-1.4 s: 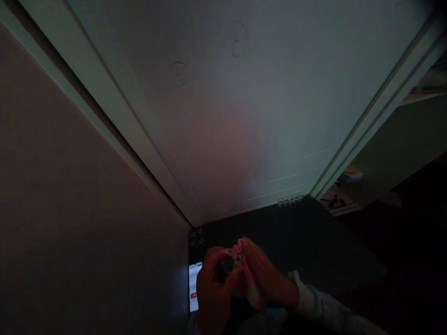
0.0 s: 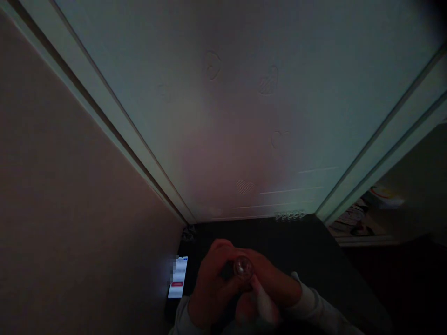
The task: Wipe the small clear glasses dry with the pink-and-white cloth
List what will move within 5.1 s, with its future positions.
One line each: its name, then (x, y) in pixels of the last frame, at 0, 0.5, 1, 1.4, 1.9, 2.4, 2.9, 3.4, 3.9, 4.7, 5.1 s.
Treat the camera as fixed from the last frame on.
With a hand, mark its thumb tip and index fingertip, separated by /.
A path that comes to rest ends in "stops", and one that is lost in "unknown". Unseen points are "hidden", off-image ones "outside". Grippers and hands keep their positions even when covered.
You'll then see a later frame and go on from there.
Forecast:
small clear stemmed glass: (243, 268) (224, 248) (234, 241) (233, 239) (238, 239) (247, 261) (241, 257) (239, 251) (240, 260) (238, 249) (242, 246)
pink-and-white cloth: (259, 300) (254, 258) (250, 251) (251, 255) (250, 253) (258, 279) (255, 276) (253, 262) (256, 274) (254, 262) (259, 264)
left hand: (249, 273)/(246, 263) (223, 241)/(221, 237) (238, 244)/(236, 228) (235, 243)/(236, 235) (236, 248)/(238, 240) (245, 270)/(251, 259) (234, 256)/(235, 247) (235, 247)/(239, 255) (238, 261)/(240, 253) (233, 248)/(237, 247) (236, 253)/(239, 235)
right hand: (235, 272)/(224, 269) (248, 228)/(236, 235) (247, 222)/(236, 223) (249, 235)/(238, 224) (252, 237)/(251, 237) (247, 258)/(251, 260) (246, 259)/(248, 268) (248, 261)/(242, 257) (252, 260)/(238, 259) (246, 251)/(240, 252) (248, 248)/(249, 252)

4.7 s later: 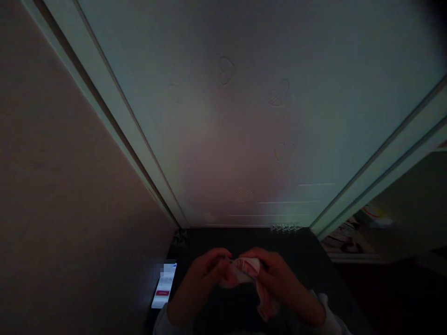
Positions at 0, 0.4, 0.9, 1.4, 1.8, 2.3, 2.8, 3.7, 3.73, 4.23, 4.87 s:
pink-and-white cloth: (252, 279) (257, 281) (253, 268) (250, 273) (254, 270) (251, 271) (249, 279) (251, 283) (251, 283) (251, 281) (254, 279)
left hand: (231, 262)/(234, 261) (234, 268)/(238, 247) (232, 253)/(232, 248) (226, 253)/(228, 240) (234, 259)/(232, 251) (228, 250)/(230, 244) (230, 266)/(233, 252) (231, 267)/(234, 253) (231, 268)/(234, 253) (231, 264)/(236, 251) (234, 263)/(233, 256)
right hand: (245, 266)/(237, 266) (247, 263)/(247, 267) (242, 257)/(239, 258) (244, 259)/(242, 262) (244, 258)/(240, 258) (243, 258)/(238, 258) (243, 266)/(237, 264) (247, 271)/(244, 269) (248, 272)/(244, 268) (254, 275)/(247, 263) (249, 268)/(247, 262)

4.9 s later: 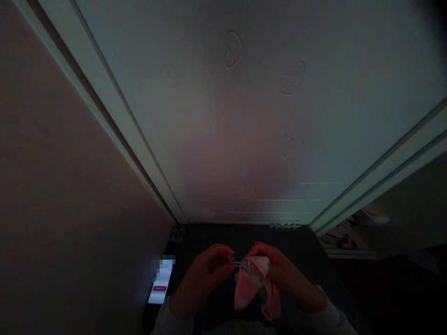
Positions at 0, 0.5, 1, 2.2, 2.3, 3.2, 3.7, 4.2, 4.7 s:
small clear stemmed glass: (241, 264) (243, 261) (244, 257) (248, 259) (251, 258) (237, 260) (232, 253) (235, 263) (232, 263)
pink-and-white cloth: (256, 283) (259, 281) hidden (259, 261) (260, 259) (248, 280) (245, 270) (246, 284) (237, 281)
left hand: (235, 267)/(234, 258) (234, 272)/(238, 257) (238, 271)/(237, 258) (251, 278)/(254, 250) (251, 280)/(253, 251) (238, 268)/(238, 252) (235, 256)/(230, 243) (238, 274)/(239, 255) (237, 269)/(235, 258)

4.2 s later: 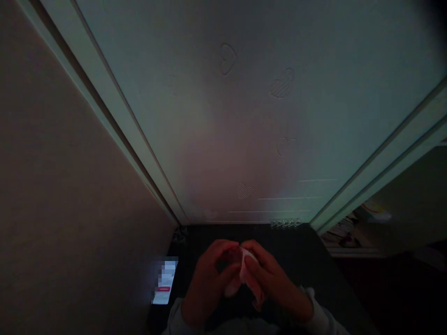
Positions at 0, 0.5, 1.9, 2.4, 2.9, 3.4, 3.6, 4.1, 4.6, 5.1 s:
small clear stemmed glass: (235, 256) (233, 256) (251, 275) (252, 266) (245, 261) (222, 244) (234, 247) (244, 270) (250, 271) (242, 266)
pink-and-white cloth: (247, 274) (238, 274) (259, 291) (253, 286) (251, 281) (259, 253) (259, 246) (252, 267) (260, 266) (258, 274)
left hand: (238, 266)/(240, 248) (238, 262)/(236, 252) (255, 275)/(259, 264) (253, 273)/(254, 257) (243, 264)/(249, 258) (227, 246)/(235, 263) (237, 255)/(242, 269) (245, 277)/(244, 286) (253, 283)/(253, 280) (247, 276)/(245, 271)
right hand: (244, 257)/(236, 257) (237, 267)/(234, 271) (243, 257)/(231, 261) (243, 248)/(237, 259) (240, 257)/(241, 262) (261, 240)/(263, 242) (267, 233)/(263, 238) (250, 257)/(244, 260) (261, 243)/(258, 262) (250, 260)/(248, 252)

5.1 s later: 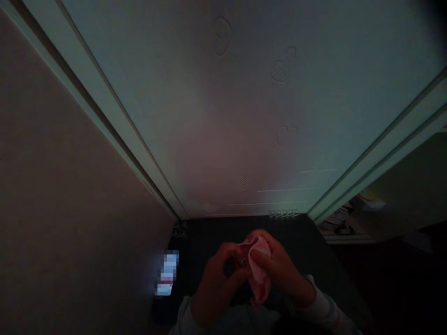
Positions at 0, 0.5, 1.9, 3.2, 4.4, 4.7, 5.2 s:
small clear stemmed glass: (242, 259) (238, 252) (245, 254) (248, 261) (241, 243) (240, 244) (243, 253)
pink-and-white cloth: (258, 266) (256, 266) (259, 264) (262, 267) (251, 255) (252, 258) (256, 259)
left hand: (247, 269)/(245, 264) (232, 246)/(234, 254) (248, 256)/(244, 266) (252, 266)/(252, 264) (230, 249)/(242, 241) (228, 250)/(240, 241) (234, 257)/(241, 257)
right hand: (250, 253)/(248, 245) (250, 255)/(241, 233) (251, 238)/(254, 252) (257, 230)/(257, 240) (247, 247)/(246, 239) (247, 252)/(240, 243) (246, 261)/(243, 259)

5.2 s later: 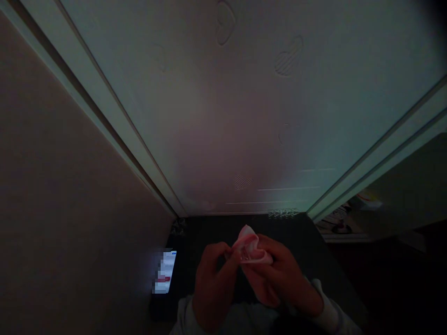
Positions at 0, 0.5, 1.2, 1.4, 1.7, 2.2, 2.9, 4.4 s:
small clear stemmed glass: (242, 254) (246, 256) (242, 254) (245, 253) (242, 255) (239, 249) (243, 249) (246, 243)
pink-and-white cloth: (255, 260) (260, 266) (253, 262) (255, 261) (256, 260) (254, 259) (255, 256) (261, 267)
left hand: (233, 258)/(239, 258) (239, 262)/(247, 253) (234, 253)/(239, 254) (238, 263)/(247, 256) (235, 258)/(239, 250) (235, 252)/(235, 241) (237, 259)/(239, 245) (237, 266)/(245, 259)
right hand: (245, 262)/(242, 260) (255, 262)/(251, 253) (257, 255)/(245, 249) (260, 251)/(248, 251) (261, 251)/(253, 250) (259, 247)/(255, 238) (263, 241)/(252, 236) (251, 244)/(249, 251)

